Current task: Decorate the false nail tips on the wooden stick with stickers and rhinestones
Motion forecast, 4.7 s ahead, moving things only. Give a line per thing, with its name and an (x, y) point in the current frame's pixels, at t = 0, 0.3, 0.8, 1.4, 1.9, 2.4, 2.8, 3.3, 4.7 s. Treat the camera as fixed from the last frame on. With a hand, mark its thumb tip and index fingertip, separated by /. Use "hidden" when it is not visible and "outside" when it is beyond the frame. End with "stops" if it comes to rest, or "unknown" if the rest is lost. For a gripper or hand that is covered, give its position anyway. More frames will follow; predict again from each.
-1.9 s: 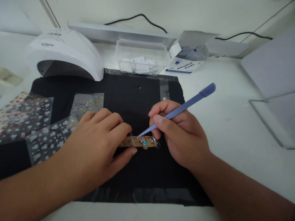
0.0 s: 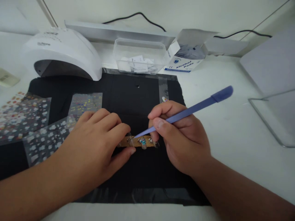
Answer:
purple tweezers: (183, 114) (180, 112) (176, 111) (178, 111) (193, 110) (208, 112) (209, 112) (209, 113) (220, 112)
clear sheet of colorful heart and smiley stickers: (86, 105) (86, 105) (86, 105) (86, 105) (86, 105) (86, 105) (86, 105) (86, 105) (90, 109)
left hand: (128, 142)/(128, 138) (128, 142)/(127, 137) (129, 143)/(128, 137) (128, 143)/(127, 137) (129, 148)/(130, 135) (128, 151)/(139, 142) (120, 138)/(136, 143) (121, 142)/(136, 146) (97, 112)/(87, 86)
right hand: (151, 118)/(149, 120) (150, 115)/(149, 119) (149, 115)/(148, 118) (149, 115)/(148, 119) (161, 112)/(162, 114) (172, 106)/(177, 110) (173, 106)/(178, 110) (173, 108)/(178, 111) (190, 104)/(186, 112)

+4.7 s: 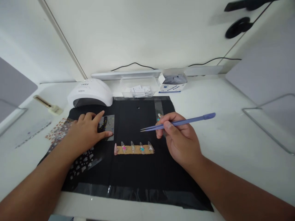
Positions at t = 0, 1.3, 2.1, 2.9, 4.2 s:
purple tweezers: (178, 123) (181, 122) (259, 174) (231, 185) (220, 208)
clear sheet of colorful heart and smiley stickers: (104, 127) (104, 121) (114, 121) (142, 135) (144, 144)
left hand: (109, 129)/(102, 111) (109, 130)/(104, 106) (112, 115)/(105, 111) (139, 144)/(125, 115) (144, 157)/(144, 140)
right hand: (161, 120)/(162, 125) (164, 118)/(164, 123) (222, 168)/(208, 169) (198, 182)/(184, 174) (201, 220)/(172, 203)

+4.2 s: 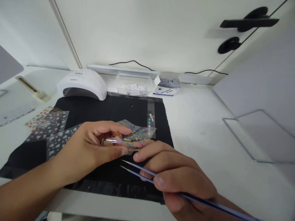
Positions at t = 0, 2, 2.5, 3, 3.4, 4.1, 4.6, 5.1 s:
purple tweezers: (189, 196) hidden hidden (196, 187) (195, 187) (203, 188) (198, 186) (196, 188)
clear sheet of colorful heart and smiley stickers: (130, 136) (129, 129) (130, 128) (130, 129) (130, 128) (130, 129) (127, 129) (125, 130)
left hand: (129, 150)/(131, 134) (125, 149)/(134, 139) (123, 150)/(133, 138) (123, 150)/(131, 138) (123, 150)/(132, 138) (124, 150)/(134, 141) (123, 150)/(138, 143) (123, 150)/(133, 146)

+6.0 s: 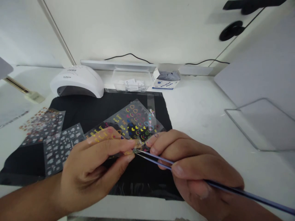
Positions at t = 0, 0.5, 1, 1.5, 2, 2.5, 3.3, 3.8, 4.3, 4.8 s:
purple tweezers: (212, 184) (215, 186) (213, 187) (212, 187) (213, 186) (214, 188) (213, 185) (210, 181) (205, 173) (203, 167)
left hand: (125, 149)/(136, 145) (125, 149)/(134, 141) (122, 149)/(134, 145) (120, 149)/(128, 140) (122, 150)/(130, 143) (124, 151)/(132, 151) (123, 149)/(129, 150) (122, 150)/(129, 147) (122, 148)/(128, 140) (123, 145)/(128, 136)
right hand: (188, 190)/(167, 180) (194, 194)/(170, 180) (196, 189)/(167, 177) (197, 193)/(169, 178) (193, 192)/(168, 180) (201, 196)/(170, 183) (201, 190)/(171, 180) (196, 193)/(165, 172) (184, 178)/(163, 168) (182, 172)/(165, 166)

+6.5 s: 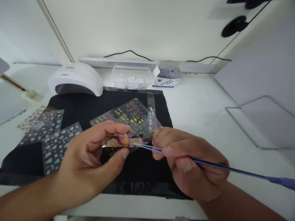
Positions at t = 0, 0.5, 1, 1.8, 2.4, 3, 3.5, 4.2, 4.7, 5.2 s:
purple tweezers: (210, 164) hidden hidden (186, 121) (180, 110) (153, 109) (151, 107) (146, 108) stops
clear sheet of colorful heart and smiley stickers: (126, 123) (127, 124) (126, 126) (107, 111) (109, 113) stops
tiny nail sticker: hidden hidden hidden (140, 129) (146, 143) (145, 140) (144, 139) (142, 138) stops
left hand: (125, 144)/(132, 130) (128, 141)/(130, 130) (127, 141)/(130, 130) (102, 110)/(98, 100) (123, 131)/(122, 124) (139, 145)/(136, 138) (140, 146)/(135, 142) (140, 145)/(135, 145) (139, 143)/(135, 146) (139, 142)/(135, 146)

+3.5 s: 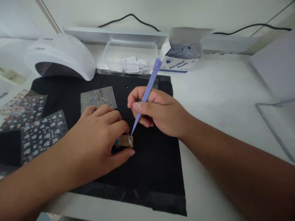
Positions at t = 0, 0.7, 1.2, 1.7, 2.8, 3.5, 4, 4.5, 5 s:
purple tweezers: (146, 96) (140, 98) (138, 98) (139, 99) (141, 99) (141, 100) (154, 91) (158, 88) (160, 88)
left hand: (129, 144)/(124, 139) (129, 143)/(123, 142) (128, 142)/(123, 143) (127, 140)/(124, 144) (128, 142)/(123, 143) (128, 141)/(125, 142) (118, 139)/(126, 149) (121, 137)/(133, 146) (121, 133)/(132, 143)
right hand: (130, 105)/(132, 107) (126, 107)/(128, 109) (126, 107)/(127, 108) (127, 105)/(129, 106) (128, 106)/(129, 107) (128, 106)/(130, 108) (139, 95)/(141, 97) (143, 91)/(145, 93) (146, 88)/(148, 91)

